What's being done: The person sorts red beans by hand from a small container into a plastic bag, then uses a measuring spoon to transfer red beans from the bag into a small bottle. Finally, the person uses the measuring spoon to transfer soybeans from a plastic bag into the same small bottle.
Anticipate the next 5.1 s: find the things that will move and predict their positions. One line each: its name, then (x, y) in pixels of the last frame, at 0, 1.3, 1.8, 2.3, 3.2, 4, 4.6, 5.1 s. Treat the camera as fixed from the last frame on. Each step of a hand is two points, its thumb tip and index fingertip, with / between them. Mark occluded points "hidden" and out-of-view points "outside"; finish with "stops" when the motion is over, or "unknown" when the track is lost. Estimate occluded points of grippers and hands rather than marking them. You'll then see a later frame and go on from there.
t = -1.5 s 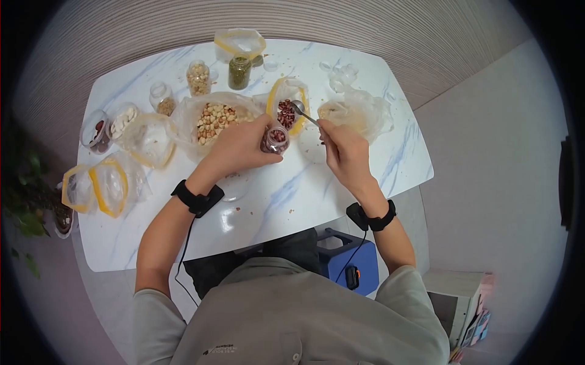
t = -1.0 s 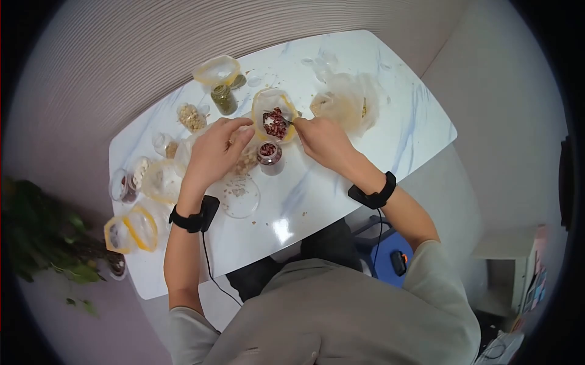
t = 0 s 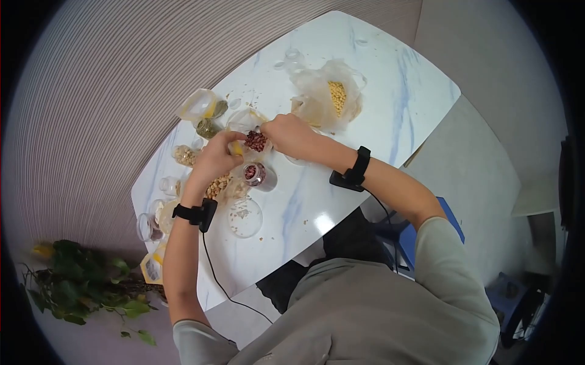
metal measuring spoon: hidden (257, 150) (246, 166) (256, 138) (263, 140) (245, 150) (258, 144) (263, 138)
left hand: (236, 158)/(241, 137) (262, 186)/(245, 170) (261, 183)/(244, 171) (265, 193)/(250, 173) (263, 189)/(248, 171) (263, 188)/(246, 169) (267, 194)/(250, 175) (267, 192)/(250, 171)
right hand: (272, 138)/(269, 134) (275, 136)/(268, 141) (276, 177)/(258, 168) (268, 140)/(263, 137) (279, 126)/(274, 132) (282, 156)/(257, 151) (270, 142)/(265, 140) (279, 125)/(275, 130)

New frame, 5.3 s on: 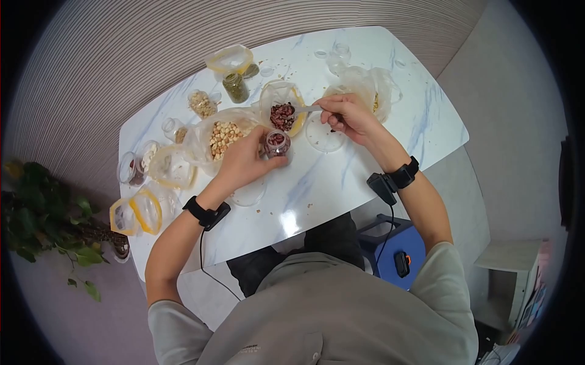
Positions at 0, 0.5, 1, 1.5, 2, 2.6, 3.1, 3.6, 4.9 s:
metal measuring spoon: (300, 109) (295, 122) (296, 110) (285, 123) (290, 128) stops
small bottle of red beans: (276, 145) (277, 143) (278, 147) (275, 157) (278, 157) (281, 162) (280, 164) (301, 60) (295, 76)
left hand: (285, 162)/(269, 136) (283, 156)/(266, 135) (285, 164)/(272, 138) (277, 174)/(272, 146) (281, 175)/(272, 146) (285, 180)/(274, 151) (272, 186)/(275, 156) (269, 185)/(271, 162) (270, 199)/(274, 180)
right hand: (323, 103)/(315, 106) (314, 124)/(307, 118) (318, 121)/(308, 110) (305, 144)/(296, 134) (339, 127)/(332, 122) (311, 118)/(309, 114) (284, 182)/(271, 151) (297, 66)/(308, 47) (335, 54)/(335, 35)

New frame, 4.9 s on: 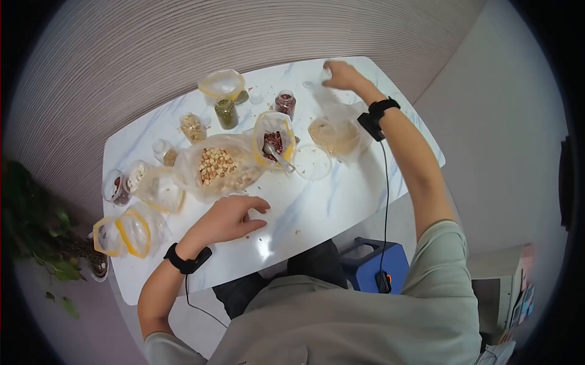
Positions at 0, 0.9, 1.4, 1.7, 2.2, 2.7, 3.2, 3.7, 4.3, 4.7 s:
small clear bottle: (325, 78) (289, 202) (288, 205) (251, 188) (238, 180) (257, 179) (286, 198) stops
plastic bag of soybeans: (340, 131) (340, 131) (340, 131) (340, 131) (340, 131) (340, 131) (343, 131) (342, 135) (348, 157) (358, 139)
clear round plastic lid: (312, 162) (312, 162) (312, 162) (318, 178) (252, 210) (241, 225) (222, 225) (203, 224) stops
clear round plastic lid with crumbs: (254, 220) (254, 220) (254, 220) (254, 220) (254, 220) (225, 233) (192, 235) (172, 236) stops
empty yellow-rimmed zip bag: (137, 231) (137, 231) (137, 231) (137, 231) (137, 231) (128, 237) (124, 243) stops
left hand: (263, 226)/(266, 208) (293, 221)/(291, 187) (291, 223)/(291, 187) (258, 204)/(252, 170) (251, 199)/(240, 160) (265, 200)/(261, 167) (287, 218)/(287, 176) (256, 208)/(258, 192) (329, 153)/(333, 146) (337, 116)/(341, 107)
right hand: (323, 85)/(324, 66) (341, 174)/(337, 155) (324, 180)/(325, 178) (335, 199)/(333, 198) (272, 235)/(271, 232) (255, 250)/(250, 244) (369, 132)/(374, 115) (365, 153)/(357, 131) (372, 168)/(364, 153) (408, 134)/(399, 117)

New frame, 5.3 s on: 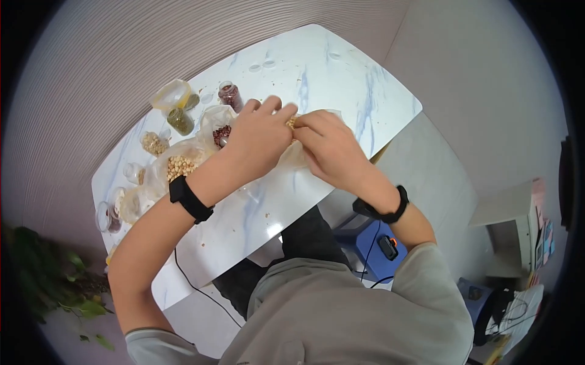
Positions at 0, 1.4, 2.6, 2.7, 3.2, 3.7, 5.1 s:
metal measuring spoon: (234, 148) (234, 148) (221, 114) (245, 108) (316, 126) (305, 134) (309, 132)
small clear bottle: (241, 181) (241, 181) (243, 188) (251, 188) (280, 176) (260, 166) (257, 164)
left hand: (280, 138)/(280, 133) (208, 171)/(213, 148) (242, 209)/(233, 179) (247, 208)/(241, 178) (281, 193)/(280, 160) (268, 179)/(256, 147) (268, 178)/(253, 150)
right hand: (310, 142)/(297, 132) (318, 139)/(314, 132) (237, 123)/(234, 118) (264, 117)/(261, 113) (327, 136)/(325, 130) (321, 132)/(314, 133) (320, 144)/(317, 137)

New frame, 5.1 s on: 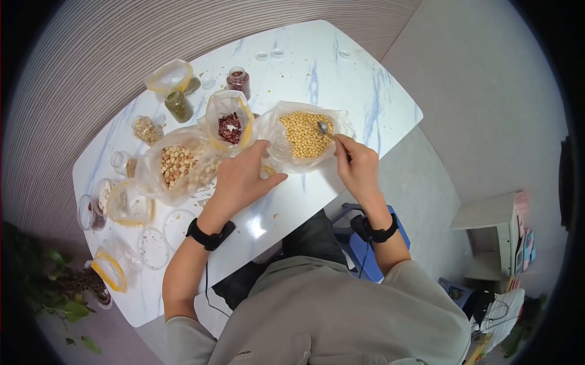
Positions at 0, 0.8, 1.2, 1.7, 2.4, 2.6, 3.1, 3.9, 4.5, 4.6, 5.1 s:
metal measuring spoon: (327, 131) (323, 133) (310, 139) (308, 134) (315, 132) (318, 133) (304, 144) (314, 140) (317, 135) (314, 135) (290, 146)
right hand: (339, 146)/(336, 138) (345, 136)/(335, 133) (335, 140)/(323, 138) (327, 153)/(321, 142) (333, 133)/(324, 130) (341, 135)/(330, 132) (327, 146)/(315, 143) (329, 143)/(321, 140) (341, 137)/(330, 133) (339, 137)/(327, 134) (316, 172)/(302, 158)

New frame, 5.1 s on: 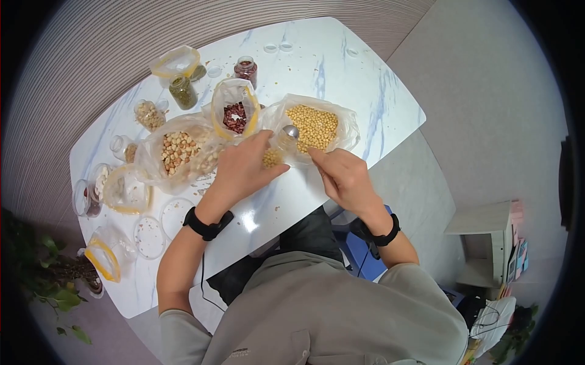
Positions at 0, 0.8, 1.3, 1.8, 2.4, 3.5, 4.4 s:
metal measuring spoon: (298, 138) (311, 134) (321, 126) (297, 138) (335, 124) (317, 130) (312, 115)
right hand: (322, 166)/(310, 151) (331, 133)/(321, 132) (346, 130)/(334, 126) (322, 162)/(312, 146) (345, 137)/(341, 128) (341, 133)/(329, 129) (327, 126)/(322, 119)

